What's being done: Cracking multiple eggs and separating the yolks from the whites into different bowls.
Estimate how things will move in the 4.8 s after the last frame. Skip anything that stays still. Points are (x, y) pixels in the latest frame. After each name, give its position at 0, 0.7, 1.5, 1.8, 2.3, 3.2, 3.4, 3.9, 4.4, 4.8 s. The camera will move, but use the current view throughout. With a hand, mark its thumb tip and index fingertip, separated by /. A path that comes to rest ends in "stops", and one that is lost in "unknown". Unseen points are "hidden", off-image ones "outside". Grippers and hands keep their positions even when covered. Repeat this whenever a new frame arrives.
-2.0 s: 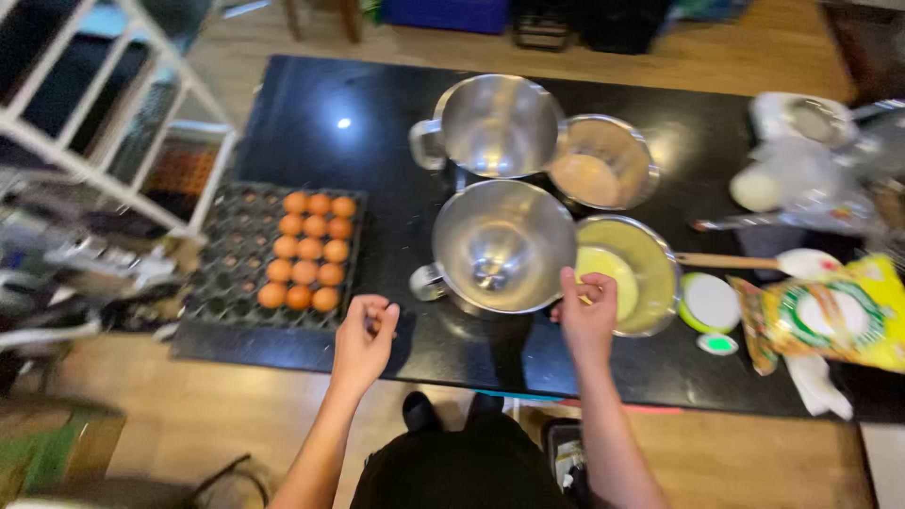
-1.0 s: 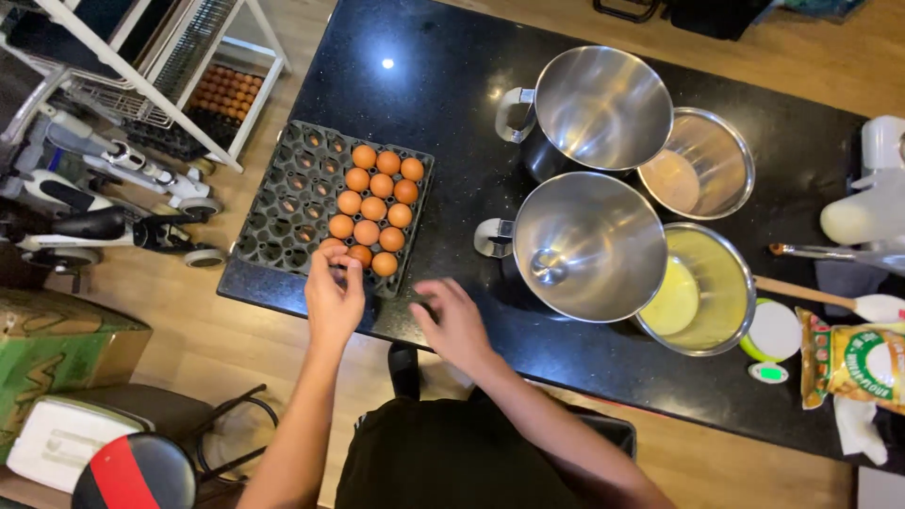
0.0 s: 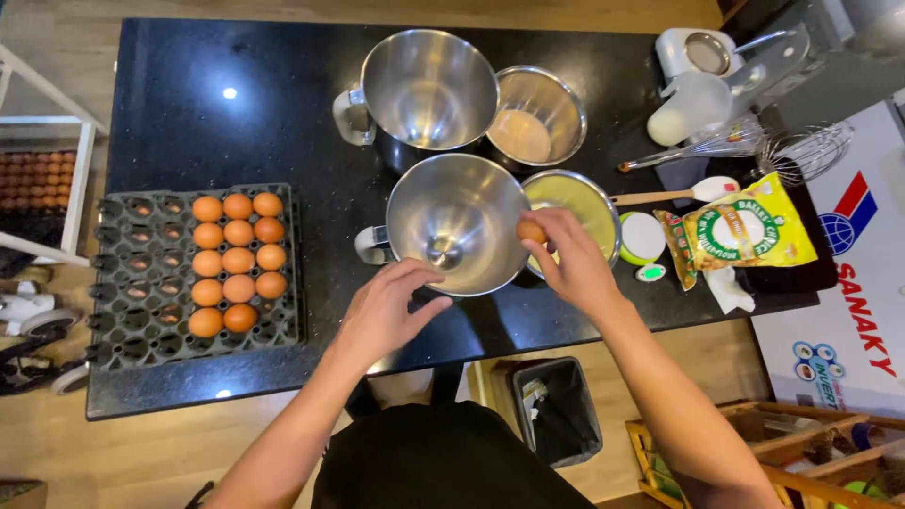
brown egg: (532, 229) (491, 217) (449, 207) (445, 213) (443, 211) (466, 191) (466, 187) (447, 202) (449, 203) (456, 200)
left hand: (444, 302)/(439, 274) (459, 277)/(447, 253) (472, 222)/(463, 197) (473, 227)/(465, 202) (455, 221)/(458, 199) (460, 186)/(460, 156) (459, 211)/(462, 185) (457, 218)/(457, 197) (446, 214)/(447, 193) (446, 212)/(448, 190)
right hand: (527, 241)/(529, 210) (507, 232)/(502, 207) (479, 224)/(478, 207) (483, 226)/(482, 206) (487, 214)/(473, 204) (504, 192)/(489, 180) (509, 189)/(496, 174) (491, 207)/(486, 187) (498, 210)/(494, 189) (502, 210)/(499, 192)

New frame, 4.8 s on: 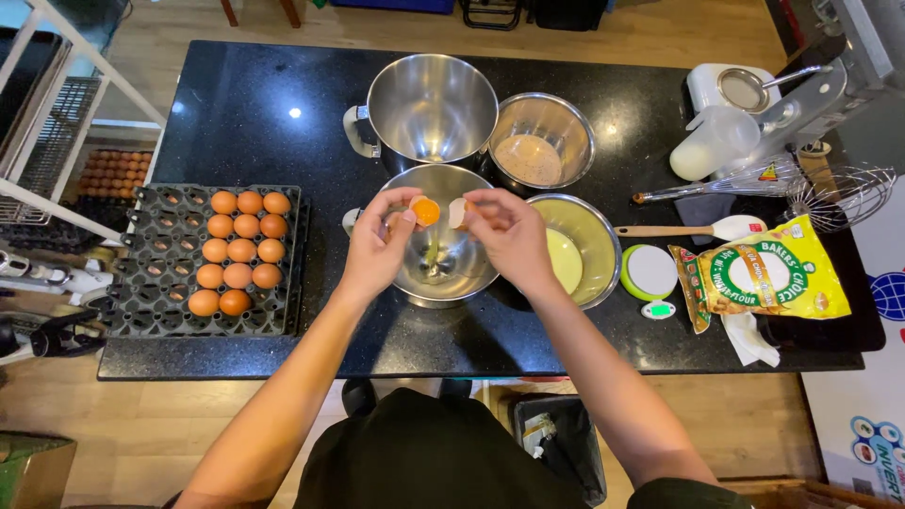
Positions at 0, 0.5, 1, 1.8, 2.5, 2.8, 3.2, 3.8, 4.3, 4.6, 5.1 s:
brown egg: (445, 212) (445, 216) (462, 213) (543, 242) (582, 247) (626, 324) (566, 392) hidden hidden hidden hidden
brown egg: (266, 276) (266, 276) (266, 276) (266, 276) (266, 276) (266, 276) (266, 276) (268, 269) (445, 258) (495, 244) (493, 241)
left hand: (413, 214)/(418, 194) (433, 226)/(432, 199) (431, 227)/(428, 203) (440, 231)/(439, 213) (582, 249)/(596, 233) (465, 228)/(475, 198) (292, 278)/(273, 265) (284, 268)/(254, 247) (447, 269)/(421, 225) (439, 256)/(424, 233) (434, 252)/(429, 233)
right hand: (466, 216)/(466, 199) (462, 221)/(463, 202) (474, 214)/(472, 197) (542, 242)/(541, 232) (592, 243)/(579, 233) (644, 327)/(627, 311) (656, 356)/(661, 354) (483, 248)/(487, 238) (440, 271)/(432, 237) (492, 260)/(487, 224) (492, 256)/(483, 224)

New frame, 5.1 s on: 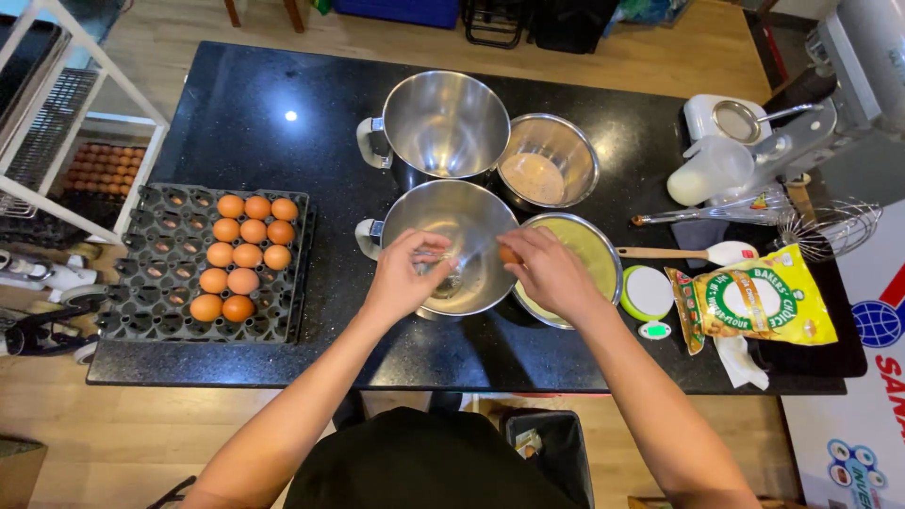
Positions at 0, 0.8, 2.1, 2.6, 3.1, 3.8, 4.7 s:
brown egg: (508, 253) (457, 238) (457, 241) (460, 229) stops
left hand: (453, 263)/(448, 244) (454, 251)/(447, 223) (447, 244)/(446, 230) (438, 228)/(448, 212) (439, 231)/(446, 207) (450, 228)/(465, 200) (450, 235)/(452, 210)
right hand: (509, 269)/(502, 236) (460, 252)/(462, 224) (468, 249)/(469, 226) (484, 234)/(476, 211) (492, 229)/(475, 221) (488, 223)/(473, 217) (486, 213)/(477, 211)

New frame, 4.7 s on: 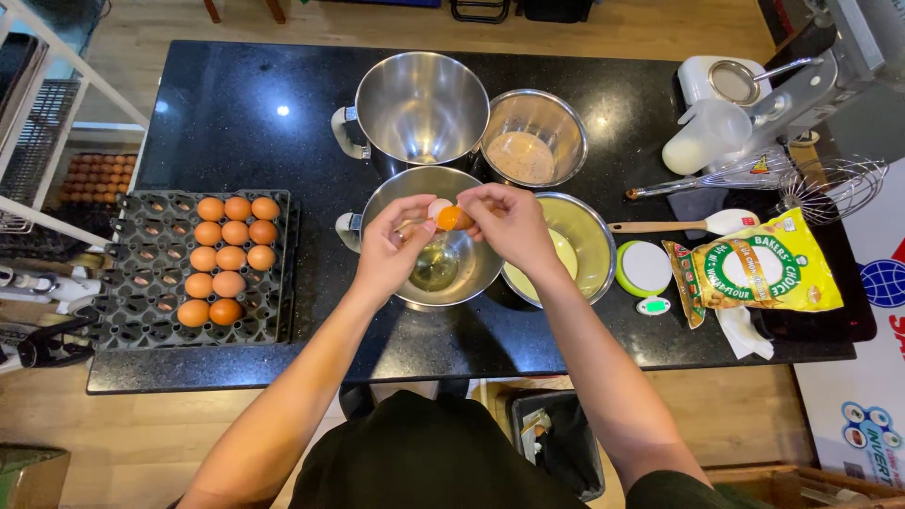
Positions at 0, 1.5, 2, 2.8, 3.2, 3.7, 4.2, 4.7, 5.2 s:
brown egg: (451, 216) (476, 223) (534, 238) (590, 291) (570, 422) hidden hidden hidden hidden
brown egg: (260, 257) (260, 257) (260, 257) (260, 257) (265, 254) (265, 239) (480, 237) (472, 240) (443, 233)
left hand: (432, 225)/(433, 199) (408, 230)/(409, 205) (424, 228)/(425, 205) (574, 280)/(578, 234) (283, 255)/(263, 244) (288, 246)/(250, 232) (460, 250)/(427, 210) (455, 256)/(455, 228) (436, 240)/(431, 217)
right hand: (467, 199)/(458, 199) (493, 211)/(476, 207) (525, 236)/(533, 234) (615, 281)/(602, 272) (651, 403)/(655, 408) (455, 269)/(459, 254) (481, 258)/(477, 219) (472, 244)/(472, 214) (442, 248)/(441, 217)

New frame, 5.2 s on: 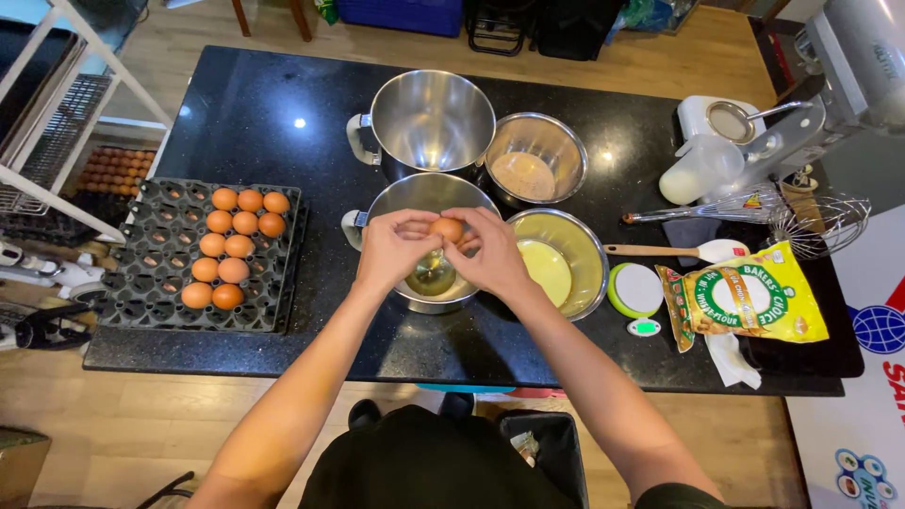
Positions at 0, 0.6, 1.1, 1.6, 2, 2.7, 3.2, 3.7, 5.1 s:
left hand: (440, 238)/(437, 217) (441, 238)/(436, 221) (438, 240)/(433, 218) (429, 232)/(430, 224) (415, 218)/(426, 209) (410, 232)/(417, 212) (414, 233)/(422, 215) (409, 228)/(419, 213) (420, 222)/(429, 208)
right hand: (445, 245)/(446, 215) (449, 241)/(447, 216) (446, 239)/(446, 218) (453, 233)/(447, 222) (460, 221)/(451, 217) (465, 213)/(456, 203) (448, 224)/(449, 208) (444, 232)/(449, 210) (452, 212)/(452, 210)

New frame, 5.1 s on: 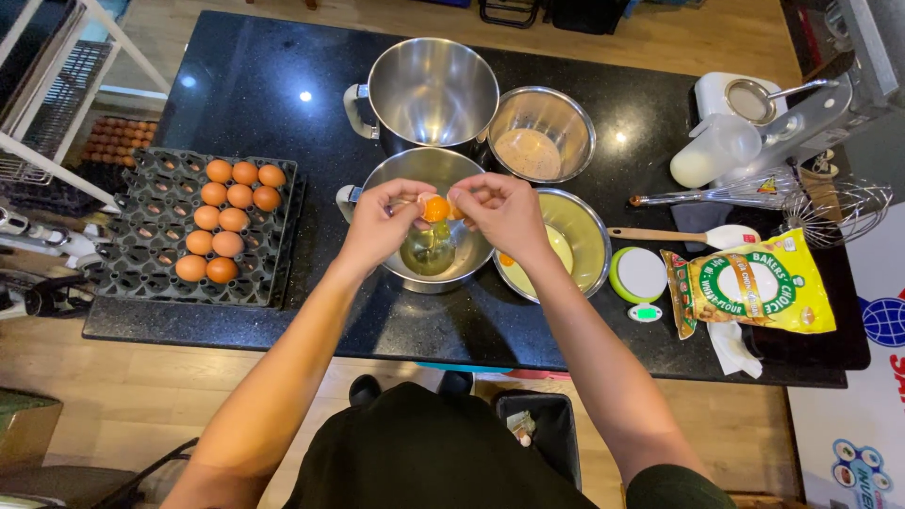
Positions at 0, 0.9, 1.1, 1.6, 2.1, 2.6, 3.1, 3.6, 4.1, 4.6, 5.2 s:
brown egg: (438, 208) (442, 212) (446, 215) (460, 216) (442, 217) (432, 220) (451, 221) (472, 227) (479, 224) (513, 211) (548, 234)
left hand: (422, 204)/(432, 190) (420, 206)/(432, 191) (426, 206)/(434, 193) (410, 203)/(419, 193) (419, 211)/(429, 201) (413, 215)/(419, 205) (409, 218)/(415, 211) (422, 226)/(427, 218) (414, 228)/(422, 217) (411, 228)/(418, 217) (427, 217)/(435, 204)
right hand: (456, 195)/(456, 192) (457, 200)/(448, 201) (457, 201)/(448, 203) (462, 202)/(460, 203) (452, 200)/(459, 204) (445, 218)/(441, 205) (461, 209)/(449, 203) (471, 205)/(474, 219) (488, 207)/(476, 211) (526, 193)/(514, 197) (532, 239)/(541, 233)

